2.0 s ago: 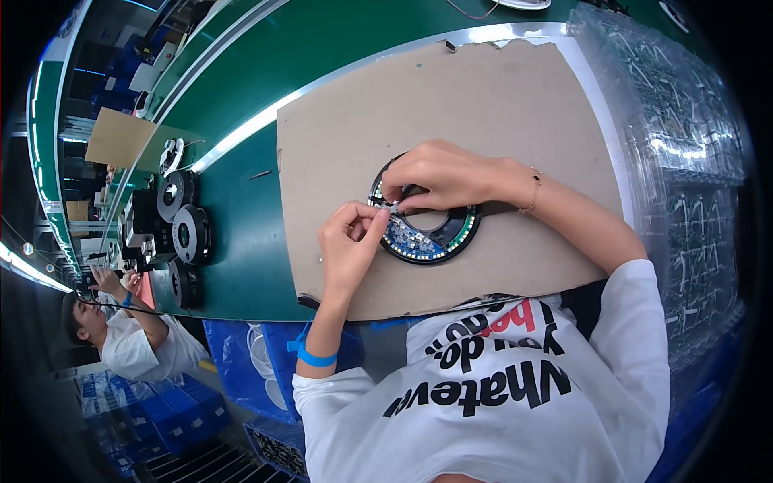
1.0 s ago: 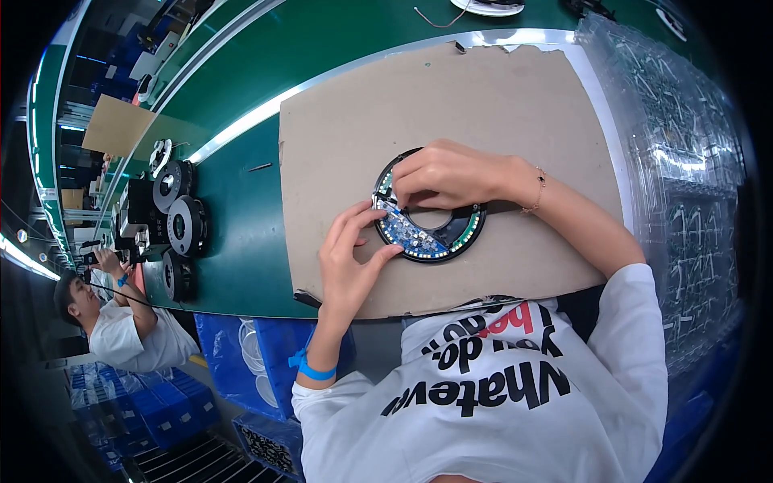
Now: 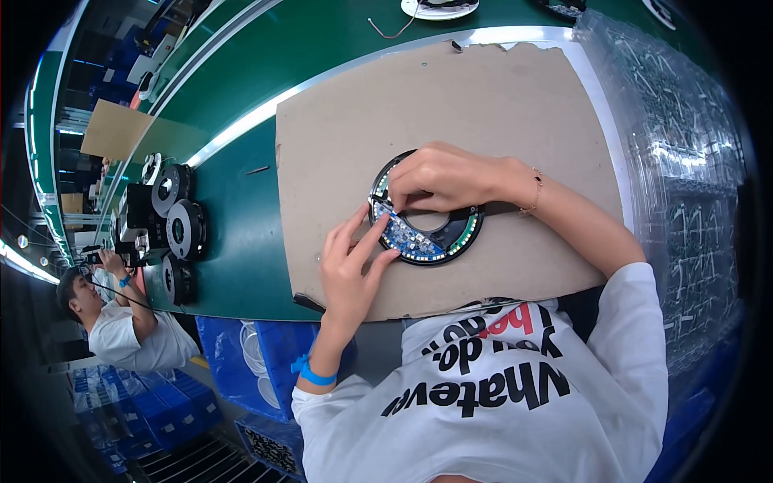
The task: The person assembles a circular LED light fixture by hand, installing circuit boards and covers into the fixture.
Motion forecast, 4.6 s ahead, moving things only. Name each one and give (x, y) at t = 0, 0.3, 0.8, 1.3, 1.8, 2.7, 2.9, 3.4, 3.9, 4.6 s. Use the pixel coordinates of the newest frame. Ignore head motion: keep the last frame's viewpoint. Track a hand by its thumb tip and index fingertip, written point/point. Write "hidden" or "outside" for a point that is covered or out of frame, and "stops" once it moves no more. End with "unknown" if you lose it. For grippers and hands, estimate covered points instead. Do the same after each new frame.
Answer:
black ring housing with blue circuit board: (426, 208) (426, 208) (426, 208) (426, 208) (426, 208) (426, 208) (421, 206) (422, 217) (414, 182) (491, 1)
left hand: (394, 254)/(386, 218) (395, 252)/(387, 211) (388, 253)/(388, 213) (382, 248)/(391, 211) (389, 253)/(378, 218) (398, 262)/(385, 210) (411, 254)/(361, 174) (375, 221)/(378, 211) (367, 198)/(370, 191) (380, 170)/(383, 147)
right hand: (411, 206)/(406, 206) (411, 207)/(407, 205) (407, 209)/(401, 202) (407, 205)/(408, 198) (406, 204)/(406, 198) (403, 206)/(399, 197) (410, 160)/(409, 153) (443, 171)/(466, 171) (430, 140)/(444, 151) (520, 2)/(522, 12)

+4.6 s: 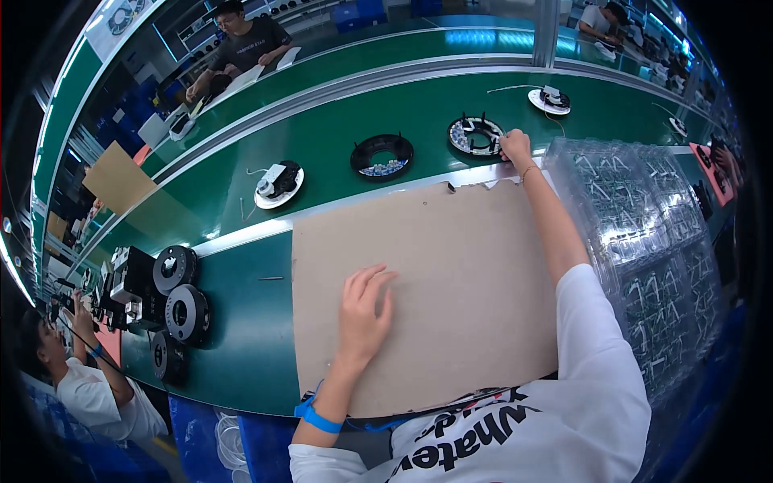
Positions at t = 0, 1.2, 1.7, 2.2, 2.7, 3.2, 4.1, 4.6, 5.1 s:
black ring housing with blue circuit board: (382, 157) (467, 279) (490, 285) (501, 282) stops
curved green LED strips with ribbon cables: hidden hidden hidden hidden (677, 150) (521, 274) (492, 275) (475, 286) (486, 279)
left hand: (386, 294)/(391, 275) (420, 318)/(381, 256) (434, 338)/(425, 283) (436, 332)/(427, 280) (401, 319)/(405, 285) (489, 312)/(484, 262) (459, 285)/(462, 267) (451, 271)/(447, 245) (472, 278)/(465, 263)
right hand: (499, 135)/(501, 144) (475, 284)/(465, 278) (679, 196)/(688, 183) (685, 211)/(683, 206) (687, 150)/(686, 144) (546, 246)/(542, 246) (524, 255)/(516, 255) (508, 287)/(505, 289) (502, 271)/(495, 274)

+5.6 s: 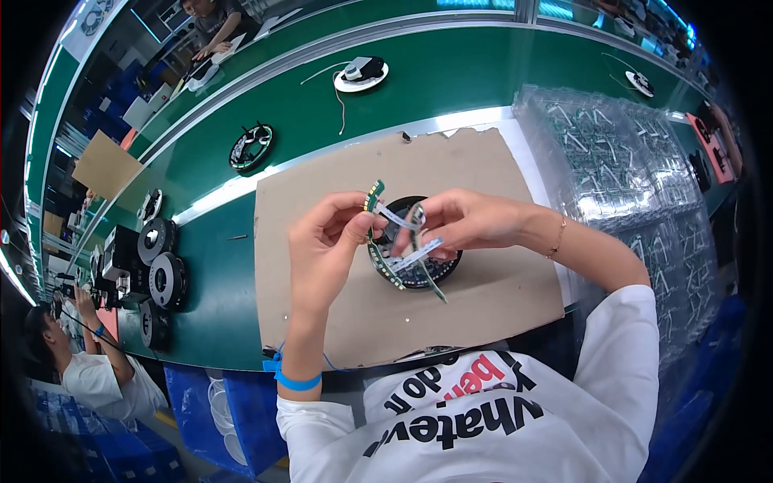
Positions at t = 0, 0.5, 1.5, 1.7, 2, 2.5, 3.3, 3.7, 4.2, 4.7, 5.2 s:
black ring housing with blue circuit board: (415, 242) (415, 242) (415, 242) (415, 242) (415, 242) (409, 259) (423, 261) stops
curved green LED strips with ribbon cables: (402, 239) (410, 211) (415, 220) (414, 223) (414, 221) (425, 234) (436, 238) stops
left hand: (369, 214)/(371, 199) (372, 203)/(374, 196) (390, 253)/(395, 209) (388, 259)/(396, 216) (387, 255)/(397, 216) (388, 239)/(394, 213) (383, 238)/(377, 220) (386, 299)/(394, 269) (386, 293)/(391, 268) (393, 263)/(384, 261) (386, 280)/(377, 266)
right hand: (429, 247)/(395, 244) (428, 191)/(420, 191) (455, 244)/(415, 209) (453, 244)/(415, 209) (452, 244)/(419, 213) (427, 235)/(419, 225) (410, 255)/(392, 247) (410, 256)/(392, 250) (407, 257)/(390, 251) (407, 257)/(391, 251) (409, 260)/(406, 254)

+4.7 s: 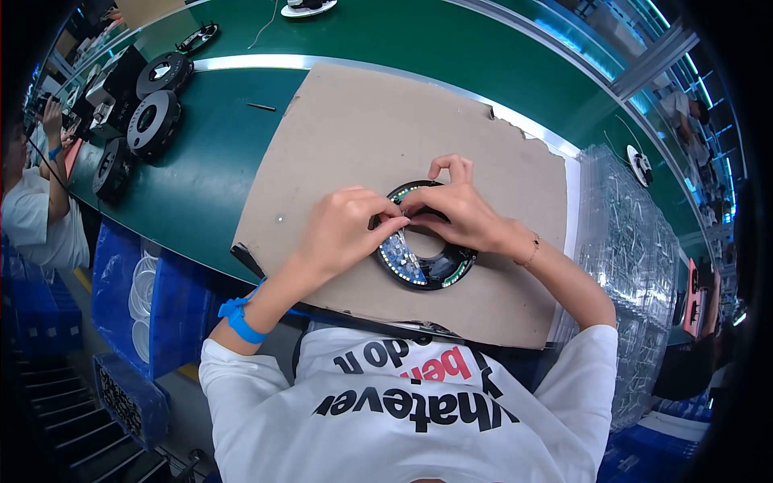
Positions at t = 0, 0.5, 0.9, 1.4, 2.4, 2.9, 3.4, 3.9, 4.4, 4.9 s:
left hand: (399, 222)/(390, 215) (382, 235)/(381, 215) (379, 256)/(381, 216) (378, 256)/(382, 218) (383, 256)/(381, 220) (383, 257)/(381, 221) (382, 256)/(380, 220) (378, 256)/(370, 220) (380, 257)/(388, 240) (384, 266)/(364, 221)
right hand: (414, 223)/(404, 208) (416, 227)/(418, 220) (415, 227)/(420, 223) (415, 228)/(419, 224) (413, 229)/(417, 225) (414, 229)/(416, 225) (410, 227)/(414, 226) (408, 228)/(411, 226) (405, 229)/(412, 225) (486, 209)/(472, 188)

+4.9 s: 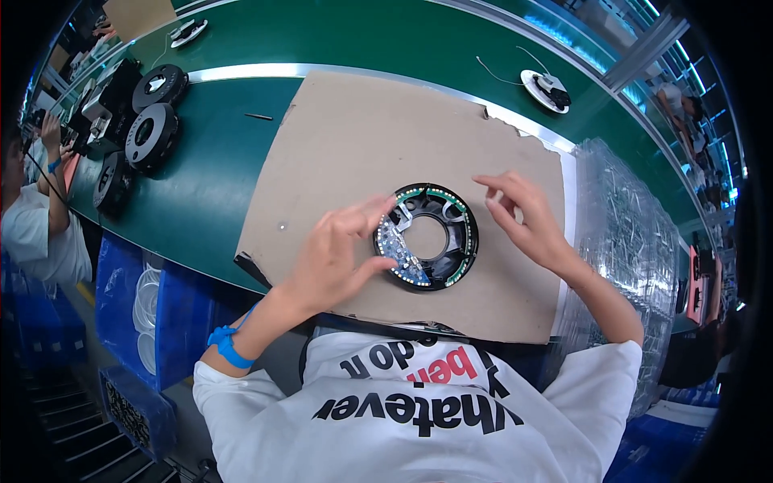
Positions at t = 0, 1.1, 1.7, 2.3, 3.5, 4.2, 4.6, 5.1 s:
black ring housing with blue circuit board: (426, 237) (444, 148) (398, 42) (375, 23) stops
black ring housing with blue circuit board: (150, 134) (150, 134) (150, 134) (165, 119) (432, 195) (477, 217) stops
curved green LED strips with ribbon cables: (448, 215) (456, 126) (408, 38) (390, 31) hidden hidden hidden hidden
curved green LED strips with ribbon cables: hidden hidden hidden hidden (657, 239) (603, 225) (479, 214) (450, 177)
left hand: (393, 266)/(372, 222) (415, 209)/(390, 137) (407, 170)/(385, 131) (185, 135)/(161, 106) (386, 186)/(376, 150) (462, 178)/(471, 171) (471, 188)/(474, 184) (438, 138)/(441, 142)
right hand: (490, 206)/(475, 186) (465, 120)/(458, 133) (424, 44)/(426, 59) (466, 74)/(460, 67) (650, 242)/(651, 236) (635, 207)/(618, 204) (504, 190)/(493, 194) (491, 186)/(481, 159)

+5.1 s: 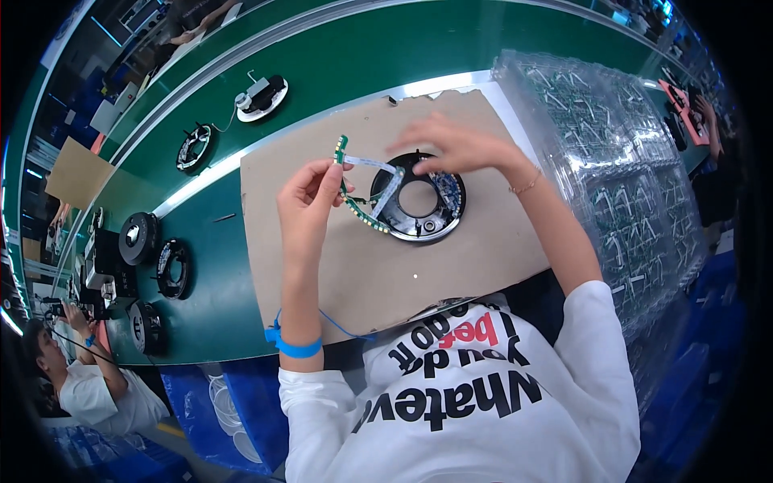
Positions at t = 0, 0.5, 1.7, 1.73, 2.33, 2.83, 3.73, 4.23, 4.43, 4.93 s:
black ring housing with blue circuit board: (418, 197) (423, 206) (365, 237) stops
curved green LED strips with ribbon cables: (366, 187) (357, 206) (370, 206) (371, 205) (365, 210) (368, 220) (373, 236) stops
left hand: (335, 166)/(344, 165) (325, 188)/(338, 183) (345, 217)/(356, 201) (346, 222)/(356, 204) (321, 204)/(332, 195) (335, 218)/(336, 209) (326, 259)/(348, 223) (344, 267)/(357, 226) (349, 272)/(356, 228) (348, 282)/(356, 230)
right hand: (413, 166)/(392, 151) (442, 180)/(447, 171) (393, 219)/(390, 215) (393, 215)/(390, 211) (394, 194)/(381, 188) (400, 214)/(384, 202) (411, 244)/(393, 230) (414, 255)/(394, 229) (413, 254)/(392, 222) (418, 251)/(401, 221)

